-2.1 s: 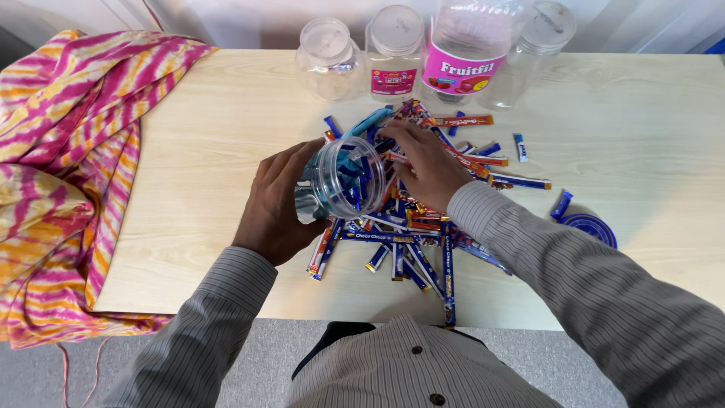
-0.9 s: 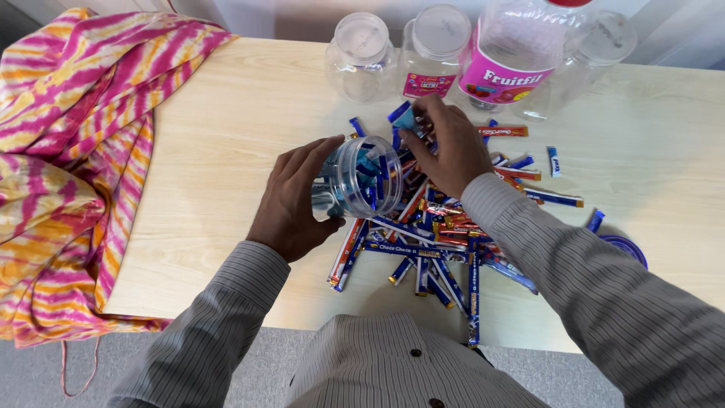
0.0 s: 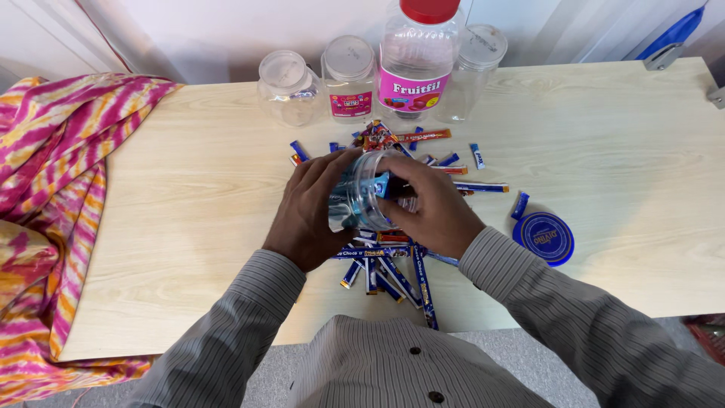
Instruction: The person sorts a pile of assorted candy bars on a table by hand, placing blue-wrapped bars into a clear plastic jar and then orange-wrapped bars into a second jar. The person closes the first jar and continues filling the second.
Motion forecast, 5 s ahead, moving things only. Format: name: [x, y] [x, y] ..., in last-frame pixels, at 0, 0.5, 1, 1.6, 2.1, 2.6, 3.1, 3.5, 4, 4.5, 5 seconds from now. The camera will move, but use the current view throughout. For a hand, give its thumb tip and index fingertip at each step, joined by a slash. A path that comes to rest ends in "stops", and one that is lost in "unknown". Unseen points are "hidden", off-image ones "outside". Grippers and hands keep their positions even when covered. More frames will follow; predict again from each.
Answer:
clear jar of light blue bars: [360, 193] [365, 191] [369, 208] [424, 219] [470, 242] [480, 239] [483, 221] [488, 216] [497, 207] [538, 125] [551, 97]
blue jar lid: [543, 238] [543, 238] [532, 232] [537, 233] [556, 244] [560, 238] [546, 217] [529, 212] [555, 195] [572, 94] [585, 58]
left hand: [355, 231]/[356, 149] [367, 236]/[360, 148] [367, 256]/[361, 168] [421, 265]/[429, 180] [471, 290]/[498, 201] [484, 285]/[504, 200] [492, 268]/[515, 178] [491, 259]/[519, 173] [509, 251]/[519, 162] [499, 215]/[493, 156] [487, 181]/[478, 142]
right hand: [377, 204]/[376, 168] [392, 202]/[383, 176] [521, 233]/[554, 209] [516, 235]/[537, 196] [546, 281]/[529, 206] [557, 283]/[536, 201] [558, 244]/[566, 155] [535, 202]/[538, 201] [535, 217]/[543, 154] [549, 133]/[559, 69] [549, 87]/[572, 10]

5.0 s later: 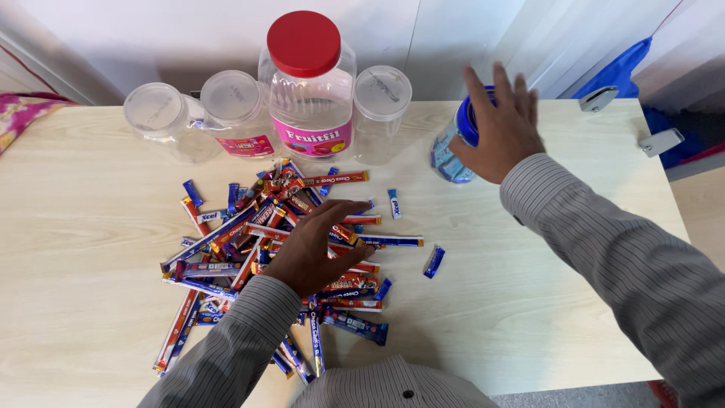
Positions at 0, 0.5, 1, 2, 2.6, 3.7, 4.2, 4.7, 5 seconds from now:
small clear plastic jar: [378, 125] [387, 138] [371, 220] [291, 293] [282, 300] [252, 286] [236, 289] [232, 287] [229, 285]
clear jar lid: [382, 92] [401, 112] [411, 212] [426, 295] [419, 284] stops
small blue Xcel packet: [434, 262] [434, 262] [434, 262] [434, 262] [429, 256] [287, 273] hidden hidden hidden
left hand: [370, 254]/[365, 207] [372, 262]/[367, 218] [366, 303]/[333, 206] [293, 350]/[251, 291] [286, 354]/[238, 294] [235, 344]/[204, 266] [217, 356]/[198, 267] [213, 352]/[189, 267] [213, 347]/[181, 263]
right hand: [451, 143]/[468, 65] [393, 152]/[420, 102] [388, 248]/[408, 180] [408, 336]/[424, 270] [421, 285]/[427, 267] [287, 280]/[292, 258] [257, 286]/[248, 274] [384, 243]/[365, 207] [393, 248]/[382, 211]

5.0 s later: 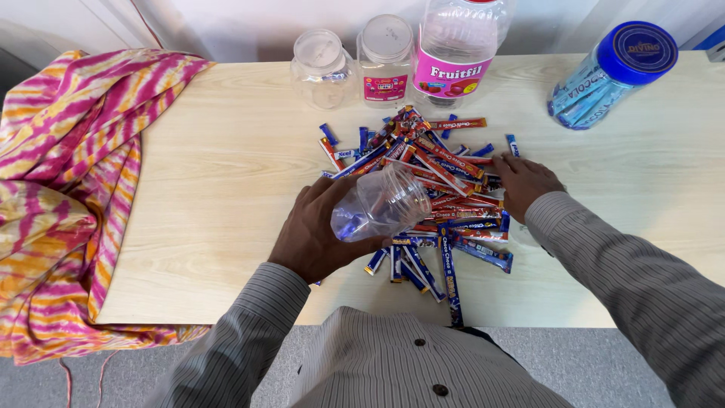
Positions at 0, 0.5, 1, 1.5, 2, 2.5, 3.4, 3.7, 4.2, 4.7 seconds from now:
small clear plastic jar: [379, 205] [385, 201] [396, 204] [422, 201] [406, 195] [399, 191] [409, 201] [419, 204] [414, 205] [411, 203]
small blue Xcel packet: [483, 151] [483, 151] [483, 151] [483, 151] [483, 151] [484, 151] [487, 152] [452, 177] hidden hidden
left hand: [387, 246]/[357, 174] [392, 242]/[362, 174] [401, 243]/[372, 171] [423, 241]/[410, 171] [409, 237]/[382, 162] [402, 232]/[377, 159] [411, 240]/[385, 166] [420, 246]/[402, 173] [419, 248]/[393, 176] [414, 246]/[387, 172]
right hand: [508, 191]/[497, 155] [510, 171]/[504, 150] [515, 168]/[515, 144] [453, 187]/[451, 173] [482, 167]/[466, 144] [496, 169]/[476, 164] [486, 167]/[492, 148] [465, 183]/[465, 170] [502, 193]/[503, 169] [495, 219]/[491, 205]

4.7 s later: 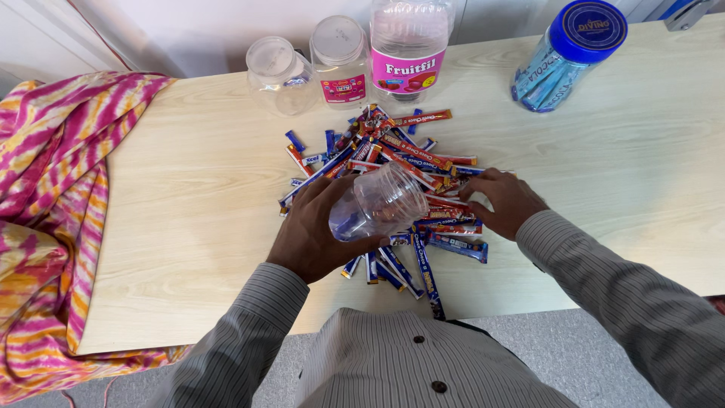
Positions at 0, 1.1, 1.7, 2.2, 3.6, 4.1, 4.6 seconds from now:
small clear plastic jar: [377, 204] [362, 195] [364, 191] [372, 195] [389, 213] [381, 201] [382, 199]
small blue Xcel packet: [413, 120] [413, 120] [413, 120] [484, 133] [420, 190] hidden hidden
orange Choco Choco stick: [421, 118] [421, 118] [433, 121] [493, 141] [520, 161] stops
orange Choco Choco stick: [417, 153] [403, 141] [406, 134] [455, 147] hidden [474, 160] [474, 160]
left hand: [383, 247]/[351, 176] [370, 236]/[339, 168] [372, 232]/[341, 164] [379, 235]/[349, 165] [397, 254]/[365, 184] [390, 242]/[348, 176] [297, 198]/[291, 167]
right hand: [471, 212]/[466, 198] [436, 169]/[420, 150] [437, 160]/[414, 132] [500, 156]/[475, 144] [429, 181]/[427, 172] [396, 235]/[401, 157] [383, 233]/[398, 166]

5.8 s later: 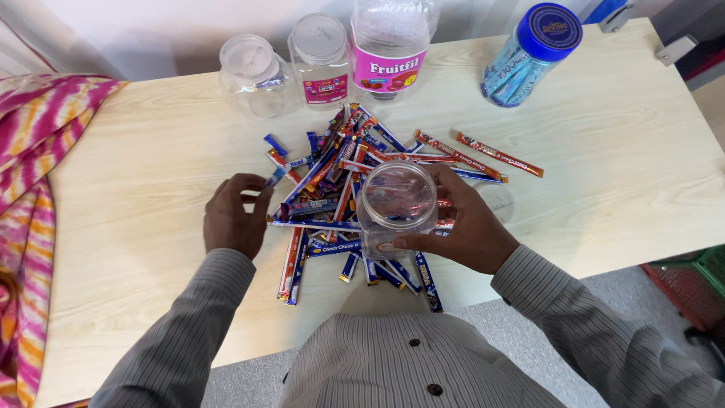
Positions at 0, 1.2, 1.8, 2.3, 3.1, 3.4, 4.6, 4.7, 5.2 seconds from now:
small clear plastic jar: [397, 209] [393, 206] [387, 206] [377, 211] [390, 217] [396, 218] [381, 212] [383, 211] [375, 207]
small blue Xcel packet: [275, 145] [275, 145] [278, 146] [255, 179] [355, 188] hidden hidden hidden hidden
left hand: [271, 191]/[265, 187] [278, 173]/[277, 159] [246, 168]/[274, 147] [258, 180]/[250, 174] [367, 198]/[366, 181] [384, 204]/[378, 182] [286, 172]/[284, 160] [291, 174]/[287, 162] [275, 165]/[269, 158]
right hand: [400, 248]/[408, 174] [399, 244]/[403, 171] [383, 243]/[403, 173] [375, 247]/[392, 177] [399, 254]/[394, 174] [405, 254]/[400, 169] [378, 246]/[401, 176] [378, 245]/[400, 178] [374, 242]/[389, 174]

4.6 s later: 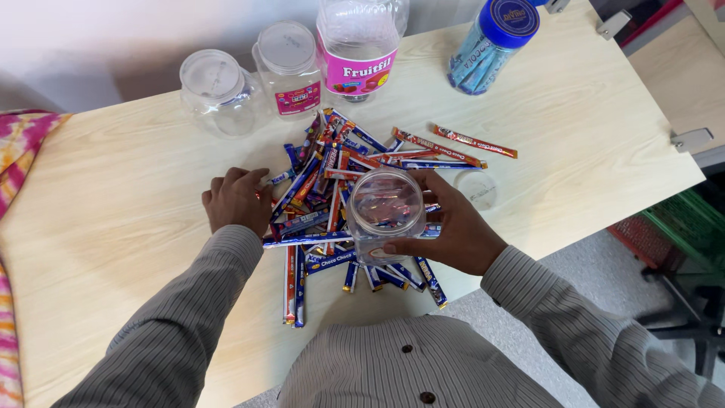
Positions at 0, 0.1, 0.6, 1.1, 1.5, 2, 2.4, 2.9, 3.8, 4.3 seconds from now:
small clear plastic jar: [385, 215] [387, 215] [379, 212] [392, 218] [407, 219] [432, 212] [423, 212] [417, 211] [416, 212] [424, 208]
small blue Xcel packet: [280, 178] [281, 177] [270, 169] [381, 195] hidden hidden hidden hidden hidden hidden
dark blue and purple candy bar: [302, 222] [302, 222] [302, 222] [302, 222] [302, 222] [302, 222] [314, 213] [256, 217] [218, 224] [218, 224]
long blue and white candy stick: [309, 238] [309, 238] [309, 238] [309, 238] [309, 238] [309, 238] [330, 230] [306, 237] [230, 249] [230, 249]
long blue Choco Choco stick: [294, 187] [294, 187] [294, 187] [294, 187] [294, 187] [294, 187] [294, 187] [275, 172] [267, 166] [267, 166]
orange and white candy stick: hidden hidden hidden hidden hidden [344, 202] [344, 202] [312, 178] [262, 217] [262, 217]
left hand: [270, 188]/[265, 175] [275, 189]/[268, 177] [261, 183]/[254, 177] [371, 212]/[360, 189] [358, 214]/[351, 194] [245, 274]/[235, 266] [321, 254]/[306, 224] [314, 247]/[287, 205] [318, 264]/[280, 231] [378, 251]/[365, 210]
right hand: [389, 250]/[397, 177] [389, 249]/[397, 180] [385, 247]/[386, 177] [408, 253]/[386, 173] [426, 254]/[403, 177] [450, 247]/[430, 180] [437, 247]/[425, 177] [429, 246]/[423, 176] [429, 246]/[418, 180] [434, 242]/[429, 177]

